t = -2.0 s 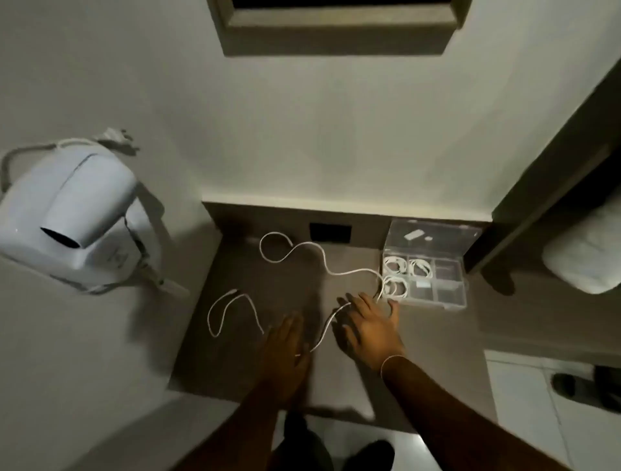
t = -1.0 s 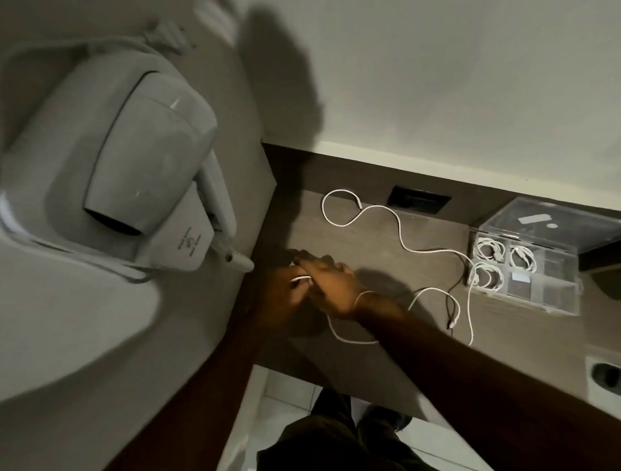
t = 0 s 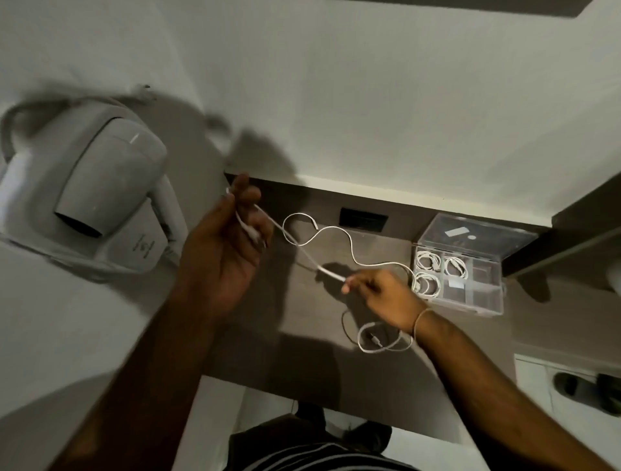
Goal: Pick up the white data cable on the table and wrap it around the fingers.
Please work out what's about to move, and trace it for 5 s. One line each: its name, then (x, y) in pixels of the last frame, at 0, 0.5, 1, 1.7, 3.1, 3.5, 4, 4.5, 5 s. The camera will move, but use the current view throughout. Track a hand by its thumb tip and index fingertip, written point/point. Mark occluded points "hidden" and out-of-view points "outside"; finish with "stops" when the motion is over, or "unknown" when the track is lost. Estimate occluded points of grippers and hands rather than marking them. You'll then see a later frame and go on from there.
white data cable: (335, 276) (359, 244) (338, 232) (369, 212) (355, 229) (356, 222) (396, 230) (356, 223) (369, 225)
left hand: (236, 197)/(256, 178) (332, 211)/(350, 191) (354, 175)/(410, 179) (393, 207)/(435, 238) (376, 200)/(397, 191) (387, 209)/(399, 189) (414, 207)/(463, 247) (340, 194)/(340, 245) (357, 193)/(361, 244)
right hand: (353, 280)/(344, 292) (402, 249)/(393, 267) (383, 186)/(387, 216) (434, 132)/(443, 172) (389, 308)/(408, 339) (403, 331)/(422, 342) (448, 176)/(444, 194) (389, 235)/(361, 226) (389, 231)/(373, 254)

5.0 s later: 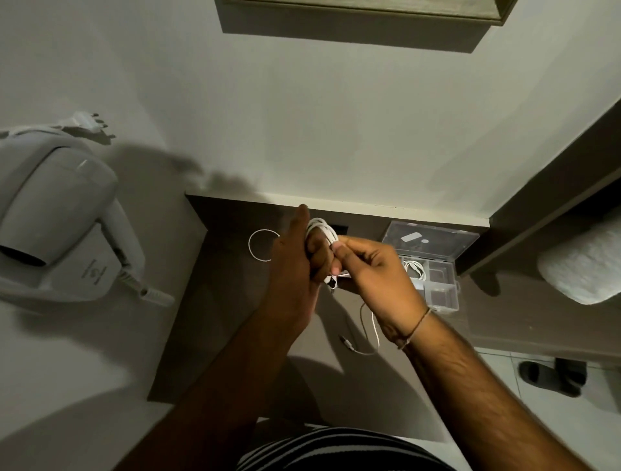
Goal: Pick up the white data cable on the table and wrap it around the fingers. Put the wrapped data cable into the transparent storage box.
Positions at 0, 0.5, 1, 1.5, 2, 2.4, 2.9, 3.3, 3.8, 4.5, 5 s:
white data cable: (326, 238) (336, 246) (350, 285) (414, 285) (422, 281) (416, 287) (410, 293) (410, 291) stops
left hand: (305, 209)/(311, 256) (326, 216)/(331, 248) (341, 272)/(341, 295) (401, 277)/(407, 287) (416, 283)/(408, 290) (414, 286)/(417, 292) (402, 286)/(397, 290) (406, 285)/(400, 284) (416, 290)/(400, 291) (421, 294)/(401, 288) (405, 289)/(400, 290)
right hand: (338, 242)/(325, 265) (353, 237)/(335, 245) (363, 280)/(349, 279) (427, 287)/(419, 288) (436, 279)/(431, 280) (423, 283)/(433, 277) (415, 284)/(415, 285) (424, 287)/(420, 280) (421, 288)/(421, 293) (429, 290)/(431, 290) (408, 306)/(411, 293)

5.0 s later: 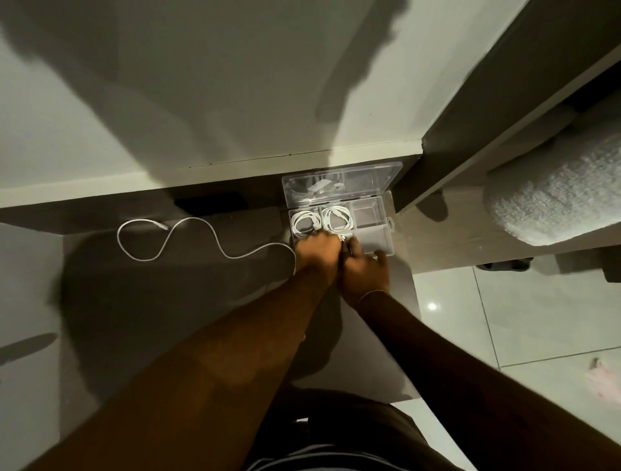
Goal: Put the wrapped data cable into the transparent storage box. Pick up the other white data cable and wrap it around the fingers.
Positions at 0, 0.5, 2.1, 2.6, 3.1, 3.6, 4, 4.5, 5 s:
white data cable: (224, 254) (224, 254) (67, 286) (84, 261) (61, 239) (93, 278) (33, 236) (42, 234) (91, 287)
left hand: (332, 249)/(328, 250) (306, 267)/(310, 232) unknown
right hand: (337, 270)/(341, 251) (345, 273)/(348, 243) outside/(19, 347) outside (51, 288)/(36, 327) outside (34, 389)/(51, 425) outside outside

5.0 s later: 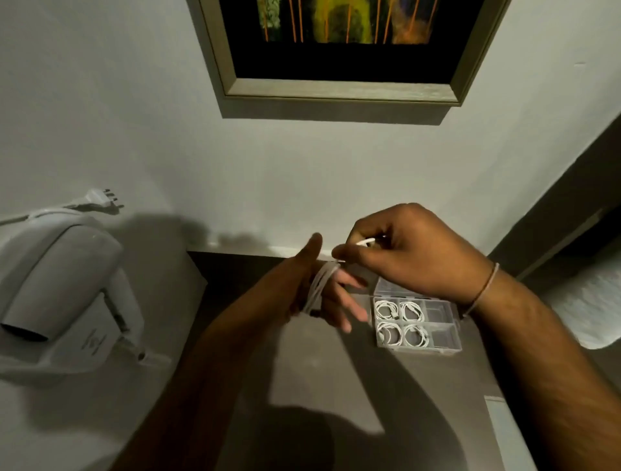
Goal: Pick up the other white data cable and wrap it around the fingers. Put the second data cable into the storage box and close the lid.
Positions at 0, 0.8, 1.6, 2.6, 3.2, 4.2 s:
white data cable: (319, 285) (335, 273) (333, 280) (326, 274) (355, 316) (418, 331)
left hand: (321, 237)/(361, 287) (338, 259)/(357, 247) (323, 249)/(349, 241) (315, 260)/(343, 256) (354, 305)/(371, 307) (386, 329)/(393, 324)
right hand: (339, 243)/(348, 258) (337, 298)/(321, 298) (333, 304)/(336, 282) (334, 290)/(338, 282) (355, 326)/(361, 323) (425, 332)/(431, 336)

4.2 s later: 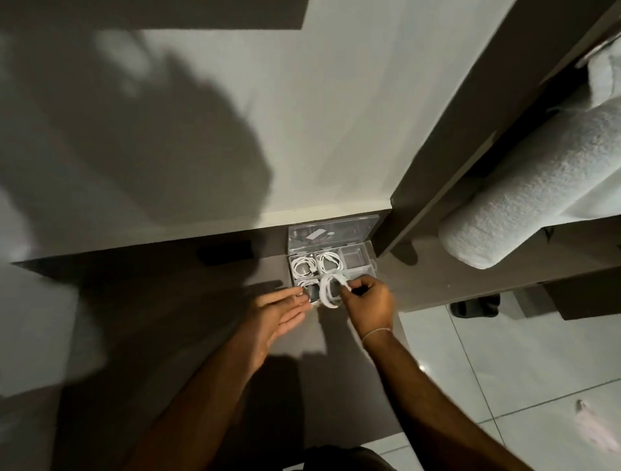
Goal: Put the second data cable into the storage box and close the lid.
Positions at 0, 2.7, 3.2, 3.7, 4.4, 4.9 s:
white data cable: (332, 290) hidden (361, 297) (362, 294) (360, 288) (360, 288)
transparent storage box with hinged lid: (333, 262) hidden (332, 281) stops

